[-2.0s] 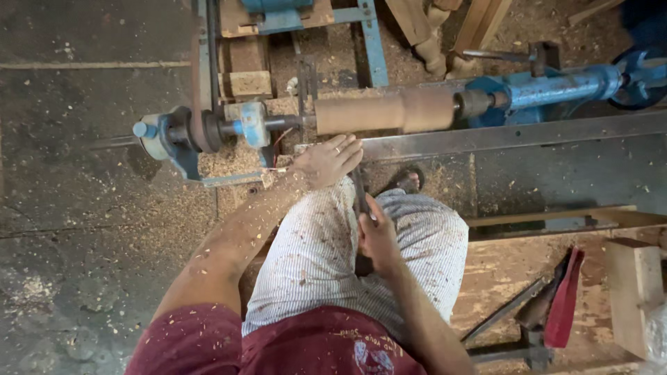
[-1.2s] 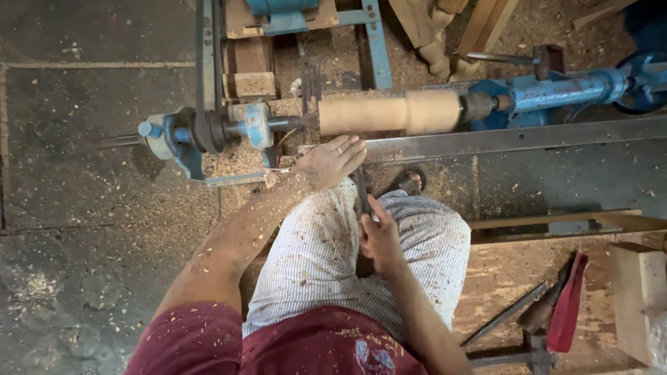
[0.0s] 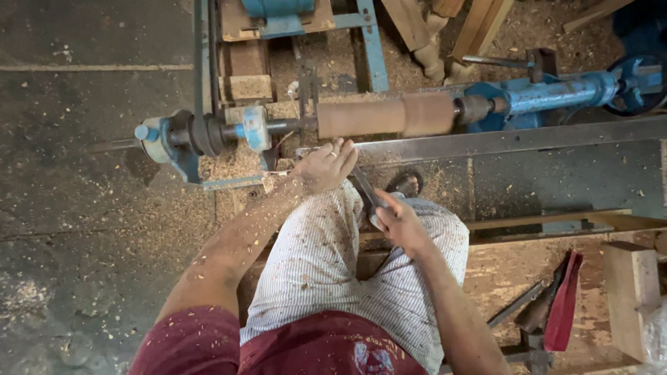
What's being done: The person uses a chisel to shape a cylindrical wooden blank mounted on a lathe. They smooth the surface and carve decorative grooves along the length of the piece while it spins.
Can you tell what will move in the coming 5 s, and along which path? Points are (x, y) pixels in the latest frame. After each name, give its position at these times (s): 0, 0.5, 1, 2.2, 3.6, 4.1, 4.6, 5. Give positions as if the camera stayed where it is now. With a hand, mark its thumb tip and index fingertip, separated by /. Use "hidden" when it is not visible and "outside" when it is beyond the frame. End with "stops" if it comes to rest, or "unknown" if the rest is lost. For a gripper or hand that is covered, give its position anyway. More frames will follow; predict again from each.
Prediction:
long dark steel chisel: (369, 195) (356, 200) (353, 204) (342, 206) (361, 197) (342, 202) (351, 201) (360, 198)
left hand: (346, 171)/(353, 150) (344, 171)/(362, 151) (345, 176)/(365, 157) (332, 173)/(347, 157) stops
right hand: (379, 213)/(375, 192) (354, 223)/(359, 201) (347, 220)/(354, 199) (340, 226)/(346, 204) (367, 218)/(365, 194) (341, 227)/(347, 206) (355, 226)/(358, 204) (369, 218)/(366, 197)

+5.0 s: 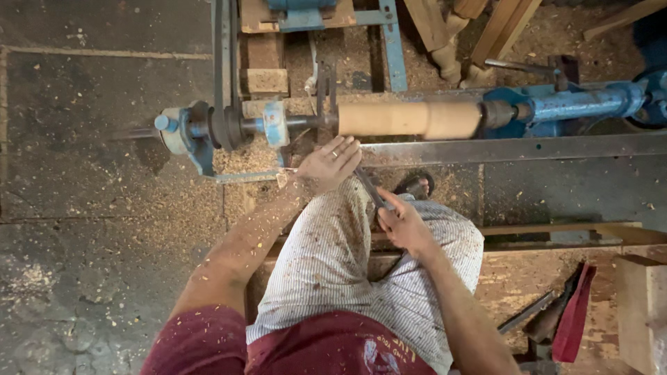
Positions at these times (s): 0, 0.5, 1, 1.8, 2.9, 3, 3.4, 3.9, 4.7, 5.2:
long dark steel chisel: (373, 194) (360, 201) (365, 199) (363, 198) (379, 198) (376, 201) (336, 213) (395, 234) (368, 200) (375, 193)
left hand: (350, 169)/(359, 153) (347, 176)/(367, 161) (355, 172)/(361, 157) (351, 173)/(367, 157) (346, 173)/(357, 157) (342, 165)/(355, 148) (283, 237)/(275, 230) (394, 232)/(391, 222) (353, 172)/(370, 158) (359, 170)/(369, 155)
right hand: (381, 214)/(378, 193) (356, 222)/(363, 201) (368, 222)/(367, 196) (363, 222)/(365, 199) (386, 215)/(381, 193) (387, 220)/(385, 195) (347, 240)/(344, 219) (405, 250)/(402, 226) (367, 225)/(372, 202) (379, 218)/(382, 195)

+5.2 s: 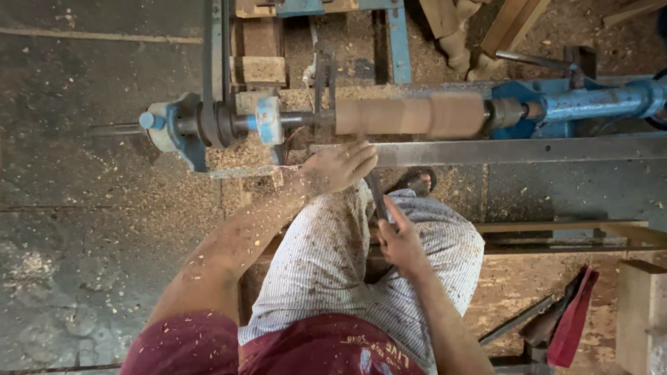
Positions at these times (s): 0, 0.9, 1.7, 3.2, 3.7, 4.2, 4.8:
long dark steel chisel: (377, 197) (383, 197) (372, 201) (404, 183) (372, 198) (378, 200) (386, 196)
left hand: (362, 171)/(374, 157) (360, 164)/(374, 149) (354, 169)/(375, 157) (330, 155)/(360, 141) (315, 156)/(362, 146) (297, 186)/(361, 143) (302, 170)/(343, 153)
right hand: (380, 223)/(385, 198) (383, 219)/(387, 193) (370, 222)/(374, 197) (407, 196)/(403, 175) (368, 224)/(378, 201) (377, 223)/(379, 198) (390, 216)/(388, 192)

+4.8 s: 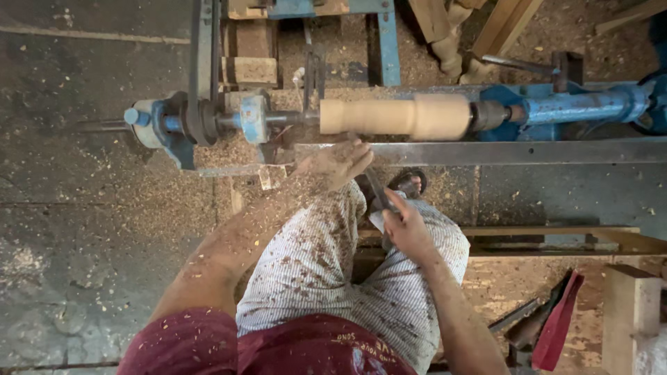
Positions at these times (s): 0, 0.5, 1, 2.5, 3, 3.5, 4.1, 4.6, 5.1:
long dark steel chisel: (380, 194) (386, 190) (367, 196) (392, 182) (389, 203) (325, 229) (403, 232) (391, 216) (394, 213)
left hand: (296, 168)/(336, 151) (292, 167)/(346, 137) (305, 162)/(367, 140) (370, 173)/(371, 140) (320, 183)/(317, 174) (242, 237)/(227, 203) (403, 236)/(394, 234) (370, 174)/(392, 166) (376, 186)/(399, 173)
right hand: (384, 214)/(382, 190) (391, 209)/(388, 186) (361, 219)/(369, 197) (399, 200)/(392, 178) (401, 219)/(397, 195) (336, 240)/(331, 215) (392, 256)/(393, 240) (394, 244)/(398, 219) (395, 239)/(398, 214)

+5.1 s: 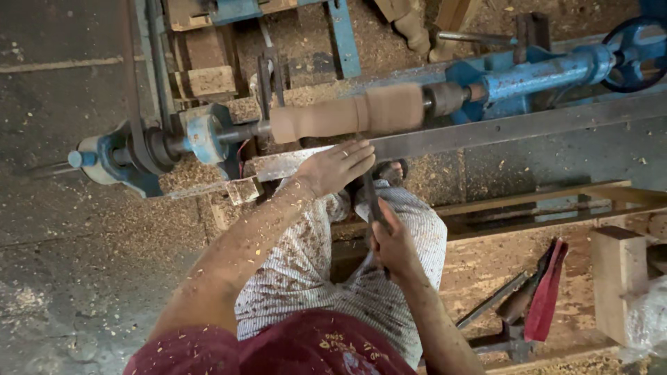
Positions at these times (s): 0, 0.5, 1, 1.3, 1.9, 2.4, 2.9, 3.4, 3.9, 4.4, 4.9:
long dark steel chisel: (371, 197) (360, 199) (372, 202) (375, 198) (367, 198) (369, 199) (377, 199) (383, 196) (385, 190) (368, 192) (385, 186)
left hand: (351, 171)/(371, 156) (347, 169)/(369, 154) (347, 167)/(371, 154) (348, 165)/(371, 151) (350, 167)/(372, 154) (351, 168)/(371, 154) (358, 166)/(376, 154) (350, 165)/(371, 149) (347, 161)/(367, 143) stops
right hand: (374, 224)/(375, 198) (358, 225)/(366, 201) (377, 224)/(376, 197) (381, 222)/(380, 196) (366, 221)/(371, 194) (371, 225)/(373, 198) (382, 226)/(381, 195) (388, 215)/(383, 189) (390, 209)/(388, 187) (371, 213)/(372, 190) (393, 205)/(389, 186)

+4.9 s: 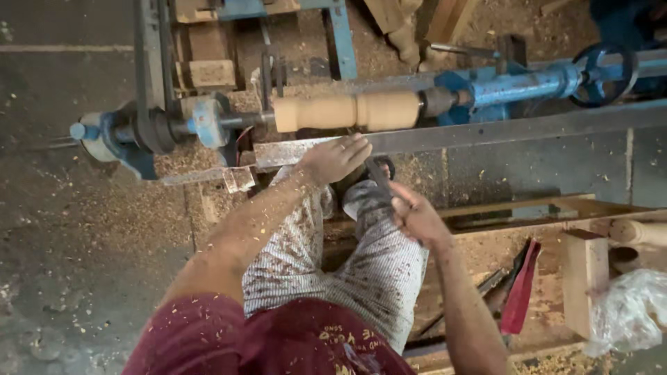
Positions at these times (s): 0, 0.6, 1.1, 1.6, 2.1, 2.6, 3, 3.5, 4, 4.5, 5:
long dark steel chisel: (385, 189) (368, 197) (364, 199) (378, 196) (372, 196) (372, 195) (360, 194) (353, 195) (354, 188) (355, 196) (358, 195)
right hand: (392, 206)/(388, 188) (372, 215)/(373, 197) (365, 214)/(366, 197) (384, 212)/(380, 195) (376, 207)/(374, 190) (374, 209)/(371, 192) (364, 217)/(364, 199) (350, 215)/(354, 196) (350, 209)/(356, 190) (350, 216)/(357, 193) (356, 214)/(360, 194)

